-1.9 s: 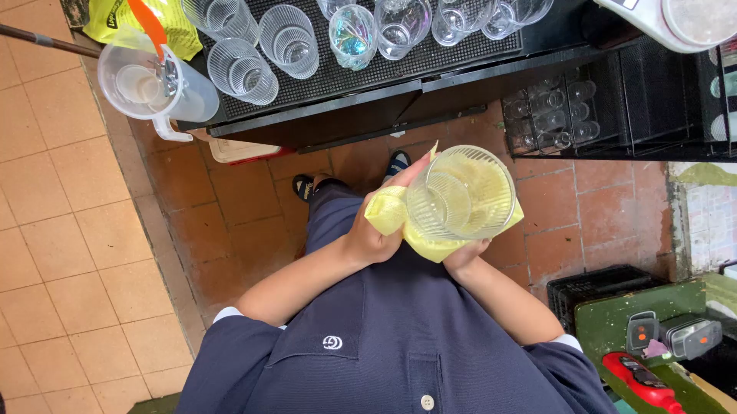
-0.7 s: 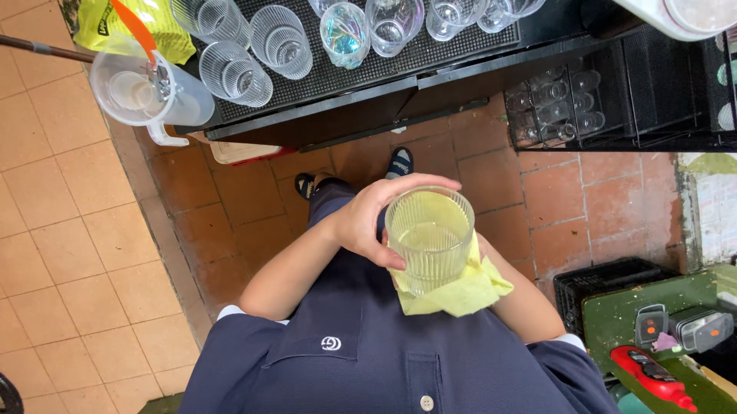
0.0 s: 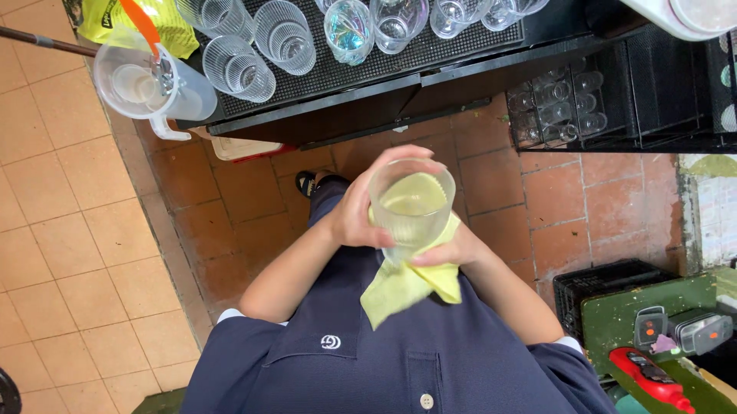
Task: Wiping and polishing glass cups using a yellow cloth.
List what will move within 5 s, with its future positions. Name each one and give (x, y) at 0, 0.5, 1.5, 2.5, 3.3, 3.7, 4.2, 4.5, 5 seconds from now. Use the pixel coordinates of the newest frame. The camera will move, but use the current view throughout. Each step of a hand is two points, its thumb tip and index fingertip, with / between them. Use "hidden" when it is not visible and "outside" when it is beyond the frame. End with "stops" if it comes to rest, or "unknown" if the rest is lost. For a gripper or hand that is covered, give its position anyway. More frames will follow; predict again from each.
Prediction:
clear ribbed glass cup: (411, 207) (398, 194) (417, 220) (383, 205) (388, 196) (342, 186) (284, 190) (254, 194) (247, 206)
yellow cloth: (412, 274) (409, 256) (419, 218) (491, 183) (495, 147) (402, 155) (328, 155) (285, 157) (271, 189)
left hand: (394, 243)/(423, 150) (406, 235)/(398, 141) (437, 252)/(408, 184) (373, 230)/(389, 160) (387, 244)/(395, 162) (349, 226)/(342, 142) (294, 229)/(270, 149) (268, 232)/(243, 154) (258, 246)/(239, 166)
right hand: (417, 259)/(393, 195) (397, 252)/(390, 194) (409, 232)/(405, 178) (544, 140)/(544, 130) (575, 134)/(525, 99) (373, 200)/(366, 183) (321, 168)/(332, 151) (289, 171)/(290, 160) (269, 222)/(264, 212)

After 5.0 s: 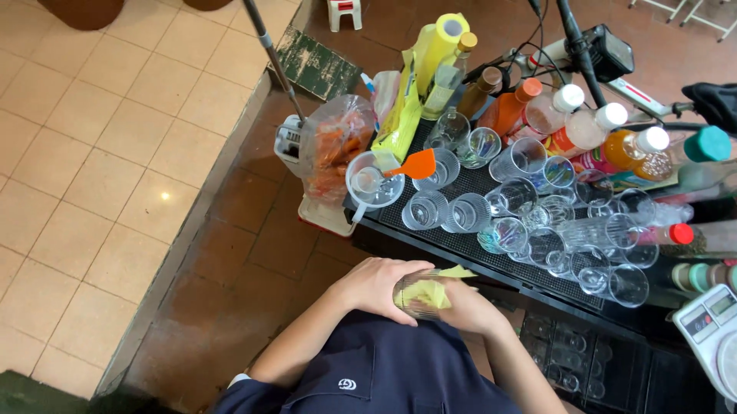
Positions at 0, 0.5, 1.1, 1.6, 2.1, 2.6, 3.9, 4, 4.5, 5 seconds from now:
clear ribbed glass cup: (420, 294) (429, 296) (451, 291) (475, 309) (472, 310) (476, 320) (480, 320) (482, 320) (511, 322) (530, 358)
yellow cloth: (428, 290) (439, 294) (461, 293) (480, 311) (473, 314) (474, 320) (489, 327) (491, 328) (538, 349) (533, 362)
left hand: (410, 326)/(431, 266) (414, 327)/(437, 271) (443, 310)/(462, 259) (473, 313)/(470, 270) (470, 308)/(467, 266) (461, 345)/(471, 272) (474, 342)/(471, 277) (474, 344)/(470, 278) (483, 292)/(489, 280) (516, 374)/(513, 310)
right hand: (414, 311)/(407, 299) (450, 308)/(431, 303) (443, 319)/(442, 300) (462, 345)/(462, 308) (453, 344)/(453, 324) (465, 356)/(455, 324) (493, 341)/(482, 320) (491, 345)/(483, 330) (505, 391)/(518, 346) (524, 401)/(511, 359)

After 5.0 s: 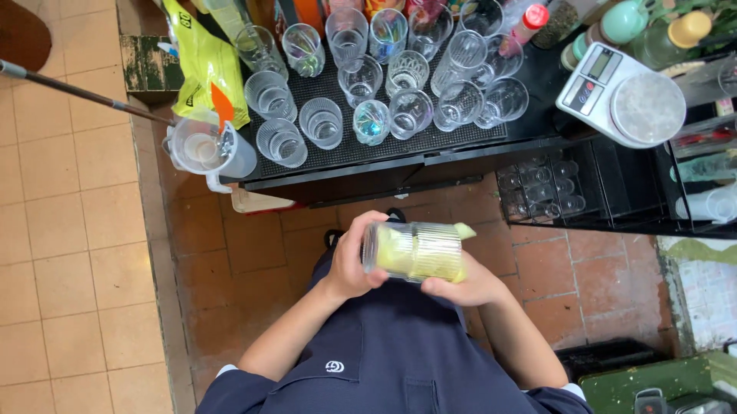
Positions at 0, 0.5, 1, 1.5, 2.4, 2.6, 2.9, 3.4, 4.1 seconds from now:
clear ribbed glass cup: (412, 251) (422, 252) (422, 263) (419, 257) (407, 247) (400, 241) (401, 239) (378, 223) (395, 229)
yellow cloth: (423, 252) (446, 258) (430, 265) (437, 258) (419, 250) (423, 243) (439, 241) (434, 235) (428, 236)
left hand: (387, 279)/(380, 216) (397, 272)/(393, 216) (401, 261)/(408, 222) (407, 286)/(404, 231) (393, 267)/(388, 217) (387, 264)/(379, 215) (387, 257)/(382, 210) (356, 225)/(361, 196) (388, 246)/(373, 203)
right hand: (424, 292)/(405, 260) (423, 290)/(427, 261) (424, 305)/(404, 263) (424, 280)/(422, 253) (411, 290)/(401, 245) (404, 281)/(402, 248) (404, 276)/(410, 251) (485, 244)/(432, 220) (428, 253)/(420, 261)

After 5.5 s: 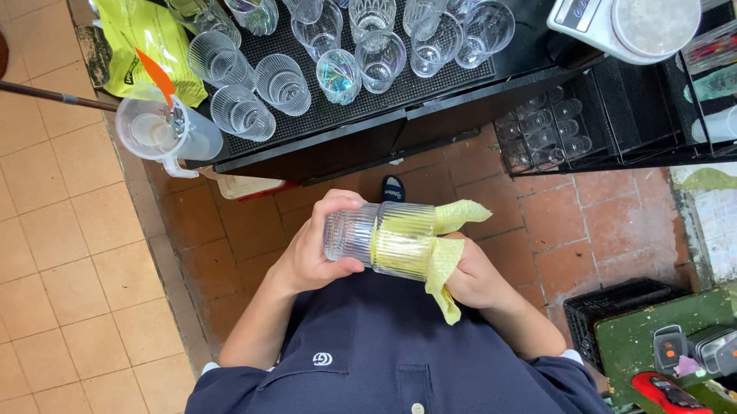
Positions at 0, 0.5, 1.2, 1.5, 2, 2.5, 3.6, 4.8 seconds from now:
clear ribbed glass cup: (380, 238) (380, 239) (411, 272) (411, 267) (406, 256) (397, 246) stops
yellow cloth: (426, 244) (432, 240) (418, 272) (418, 268) (408, 255) (403, 251) stops
left hand: (363, 273)/(356, 203) (375, 277)/(352, 213) (394, 305)/(389, 215) (392, 307)/(392, 222) (384, 287)/(384, 194) (380, 250)/(378, 192) (381, 257)/(379, 199) (373, 260)/(378, 196)
right hand: (425, 257)/(402, 251) (429, 255)/(408, 252) (424, 300)/(401, 270) (413, 291)/(389, 257) (408, 284)/(396, 258) (397, 269)/(383, 242) (399, 271)/(387, 244) (397, 260)/(384, 229)

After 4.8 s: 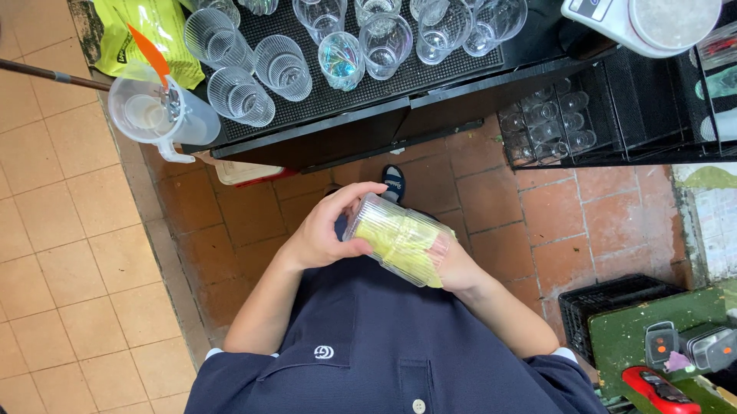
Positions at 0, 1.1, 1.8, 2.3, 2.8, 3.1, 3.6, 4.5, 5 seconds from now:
clear ribbed glass cup: (398, 239) (398, 249) (403, 239) (400, 242) (392, 209) (398, 233) (405, 245) (368, 209) (369, 205)
yellow cloth: (403, 243) (399, 251) (408, 243) (414, 244) (448, 226) (430, 251) (418, 256) (398, 216) (429, 229)
left hand: (375, 254)/(381, 188) (357, 270)/(378, 206) (367, 240)/(386, 187) (359, 263)/(373, 201) (362, 241)/(358, 175) (368, 225)/(380, 186) (370, 218)/(388, 202) (321, 194)/(346, 172) (324, 193)/(349, 169)
right hand: (398, 254)/(386, 222) (406, 258)/(391, 236) (415, 258)/(390, 236) (424, 255)/(403, 236) (446, 247)/(432, 224) (432, 259)/(414, 246) (417, 284)/(400, 265) (424, 259)/(425, 253) (404, 263)/(400, 234)

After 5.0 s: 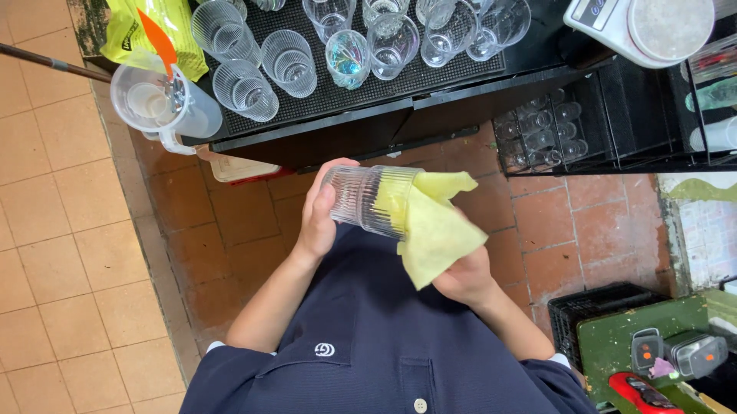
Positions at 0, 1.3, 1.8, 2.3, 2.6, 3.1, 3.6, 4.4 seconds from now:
clear ribbed glass cup: (373, 200) (425, 262) (404, 274) (384, 225) (374, 215) (244, 192) (271, 187) (309, 177)
yellow cloth: (432, 224) (433, 265) (421, 278) (393, 230) (387, 222) (365, 214) (316, 203) (351, 172)
left hand: (330, 186)/(354, 164) (404, 252)/(405, 203) (368, 305)/(383, 222) (352, 217)/(358, 168) (345, 230)/(341, 157) (229, 230)/(205, 159) (223, 177)/(250, 153) (265, 162)/(294, 162)
right hand: (406, 258)/(404, 229) (423, 294)/(406, 267) (437, 304)/(412, 273) (383, 261)/(360, 241) (381, 249)/(360, 218) (378, 236)/(350, 213) (327, 245)/(314, 235) (360, 176)/(341, 166)

